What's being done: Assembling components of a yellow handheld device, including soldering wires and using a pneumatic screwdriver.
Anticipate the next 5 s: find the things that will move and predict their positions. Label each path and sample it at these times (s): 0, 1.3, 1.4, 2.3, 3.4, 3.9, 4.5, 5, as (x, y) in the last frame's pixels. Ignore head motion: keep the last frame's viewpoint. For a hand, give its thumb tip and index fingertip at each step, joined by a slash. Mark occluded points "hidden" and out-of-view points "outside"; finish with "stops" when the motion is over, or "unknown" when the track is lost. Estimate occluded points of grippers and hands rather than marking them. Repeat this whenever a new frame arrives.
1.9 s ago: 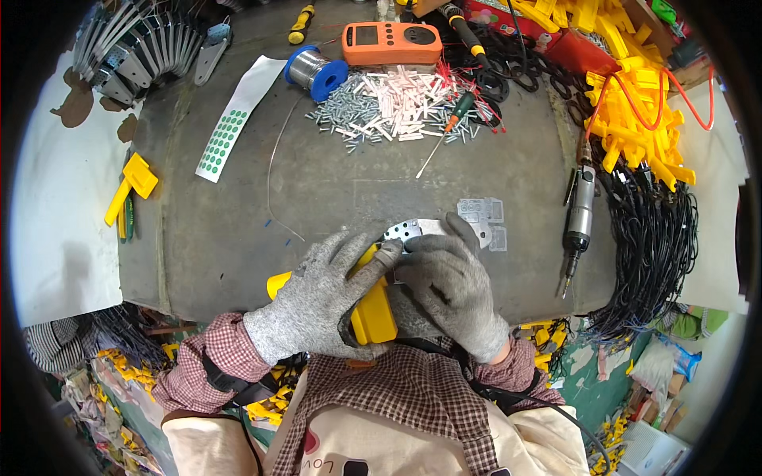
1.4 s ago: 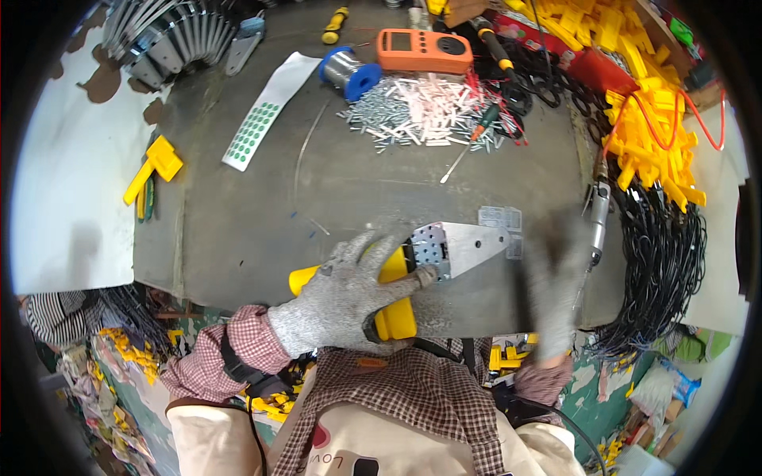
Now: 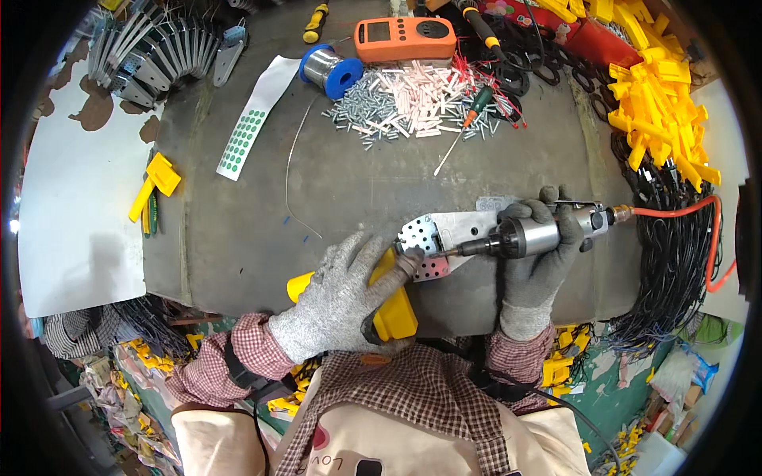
assembled yellow device with metal plate: (393, 264) (265, 265) (183, 259) hidden hidden hidden hidden hidden
open yellow device with metal plate: hidden hidden hidden (396, 241) (398, 258) stops
silver pneumatic screwdriver: (538, 234) (620, 221) stops
black power cord: hidden hidden hidden hidden (717, 220) (723, 207) (731, 187) (578, 172)
left hand: (391, 342)/(412, 263) (300, 240)/(276, 205) (168, 209)/(190, 198) (372, 175)/(366, 169) (348, 103)/(360, 91) (353, 109)/(363, 100) (350, 246)/(351, 234) (275, 382)/(286, 377)
right hand: (565, 213)/(563, 187) (513, 254)/(547, 217) (335, 319)/(343, 264) (413, 273)/(419, 234) (705, 219)/(708, 222) (737, 215)/(740, 212) (732, 203)/(732, 191) (599, 163)/(624, 122)

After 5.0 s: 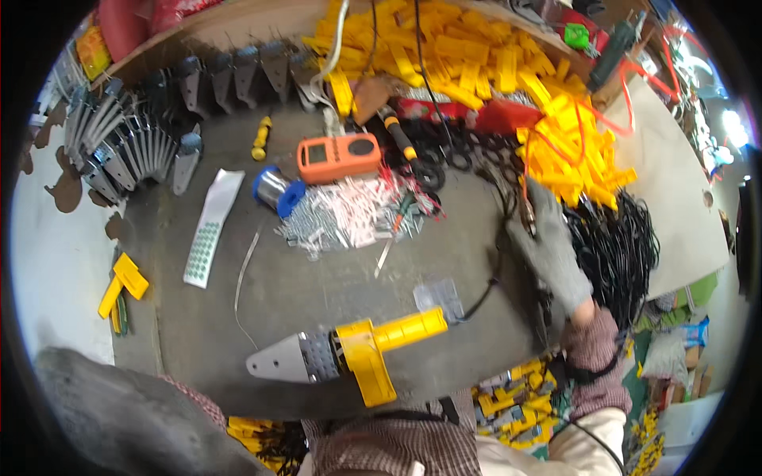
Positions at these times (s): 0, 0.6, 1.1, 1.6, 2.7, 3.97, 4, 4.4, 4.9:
open yellow device with metal plate: (356, 347) (356, 347) (356, 347) (384, 410) (368, 363) stops
black power cord: (500, 238) (513, 220) (502, 222) (504, 230) (474, 219) stops
left hand: (292, 440)/(300, 434) (356, 330)/(364, 322) (318, 285)/(321, 281) (308, 410)/(320, 413) (366, 293)/(369, 284) (353, 293)/(352, 275) stops
right hand: (517, 226)/(534, 183) (481, 274)/(476, 272) (450, 287)/(451, 270) (357, 367)/(335, 365) (385, 298)/(386, 281) (393, 297)/(396, 285) stops

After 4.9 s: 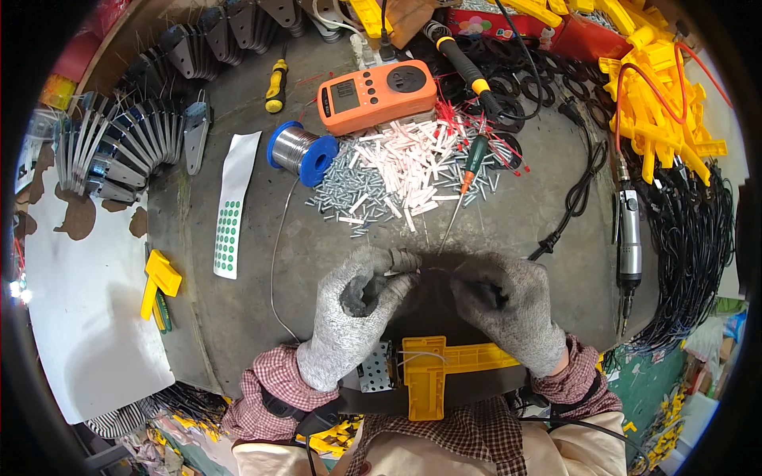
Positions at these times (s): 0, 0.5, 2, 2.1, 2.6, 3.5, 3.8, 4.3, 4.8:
black power cord: (575, 201) (575, 200) (578, 202) (577, 202) (578, 207) (586, 213) (584, 213) (583, 210) (571, 211)
small white insulating sleeve: (402, 273) (410, 274) hidden hidden hidden (481, 288) (479, 288) (460, 293) (461, 281)
left hand: (400, 286)/(405, 267) (412, 284)/(417, 268) (421, 301)/(427, 283) (423, 304)/(429, 287) (442, 313)/(449, 289) (418, 295)/(421, 274) (423, 300)/(421, 274) (414, 304)/(422, 292) (422, 294)/(424, 273)
right hand: (457, 292)/(461, 277) (460, 294)/(465, 279) (452, 290)/(443, 261) (453, 291)/(443, 263) (456, 291)/(438, 257) (453, 302)/(445, 281) (451, 304)/(447, 281) (446, 310)/(441, 277) (468, 293)/(458, 227)

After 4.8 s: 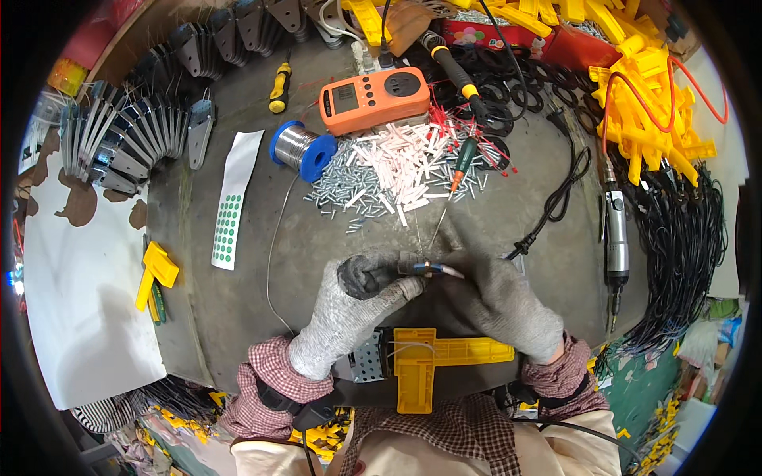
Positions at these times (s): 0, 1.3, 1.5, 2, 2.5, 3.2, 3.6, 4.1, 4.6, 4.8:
black power cord: (556, 203) (576, 203) (577, 214) (592, 211) (602, 205) (594, 222) (590, 236) (576, 244) (563, 248) (565, 247)
small white insulating sleeve: (452, 273) hidden hidden hidden hidden (529, 252) hidden hidden hidden hidden
left hand: (415, 285)/(417, 265) (323, 317)/(318, 315) (350, 357)/(322, 323) (301, 333)/(261, 312) (289, 341)/(265, 351) (465, 220)/(493, 210) (420, 331)/(456, 319) (451, 297)/(452, 283) (411, 372)/(406, 356) (423, 368)/(417, 349)
right hand: (459, 285)/(449, 221) (476, 297)/(470, 272) (485, 291)/(475, 268) (504, 260)/(497, 254) (519, 267)/(506, 255) (513, 232)/(486, 257) (509, 237)/(483, 241) (482, 278)/(473, 263) (444, 353)/(437, 327) (451, 334)/(440, 315)

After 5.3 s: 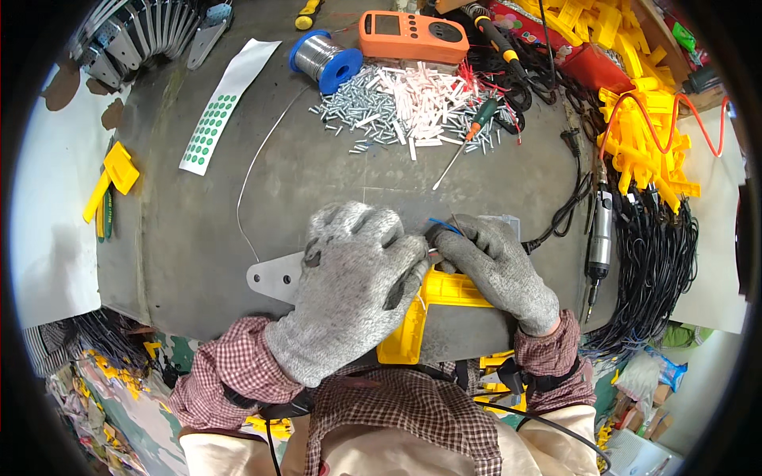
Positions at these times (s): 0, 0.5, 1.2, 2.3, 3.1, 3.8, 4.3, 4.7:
left hand: (409, 266)/(412, 254) (419, 263)/(414, 227) (411, 267)/(417, 244) (423, 287)/(421, 243) (437, 285)/(448, 227) (414, 267)/(450, 230) (373, 277)/(400, 253) (393, 324)/(412, 309)
right hand: (438, 243)/(430, 247) (448, 227)/(434, 232) (434, 261)/(430, 248) (431, 275)/(432, 259) (444, 283)/(450, 255) (438, 280)/(439, 252) (439, 243)/(433, 243) (432, 247)/(427, 238)

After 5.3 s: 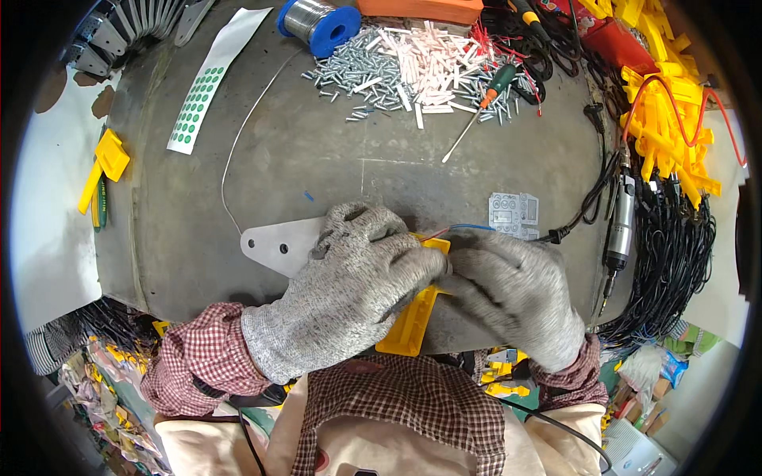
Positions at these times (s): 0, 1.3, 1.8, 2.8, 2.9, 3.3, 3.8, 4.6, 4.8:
black power cord: (592, 201) (601, 199) (596, 199) (600, 190) (609, 194) (624, 178) stops
black and yellow soldering iron: (524, 11) (524, 11) (524, 11) (524, 11) (524, 11) (524, 11) (670, 72) (522, 100) (520, 98)
solder wire from blue spool: (235, 143) (235, 143) (235, 143) (235, 143) (235, 143) (244, 112) (252, 99) (415, 197) (415, 197)
left hand: (408, 286)/(434, 268) (414, 278)/(436, 268) (442, 274)/(446, 232) (407, 270)/(438, 246) (372, 279)/(409, 250) (225, 218)/(238, 199) (242, 181)/(253, 146) (391, 199)/(418, 155) (392, 205)/(421, 157)
right hand: (459, 283)/(454, 245) (446, 269)/(447, 233) (447, 278)/(451, 250) (439, 261)/(437, 236) (449, 255)/(449, 238) (514, 89)/(524, 44) (673, 54)/(651, 42) (535, 67)/(520, 85) (534, 67)/(518, 85)

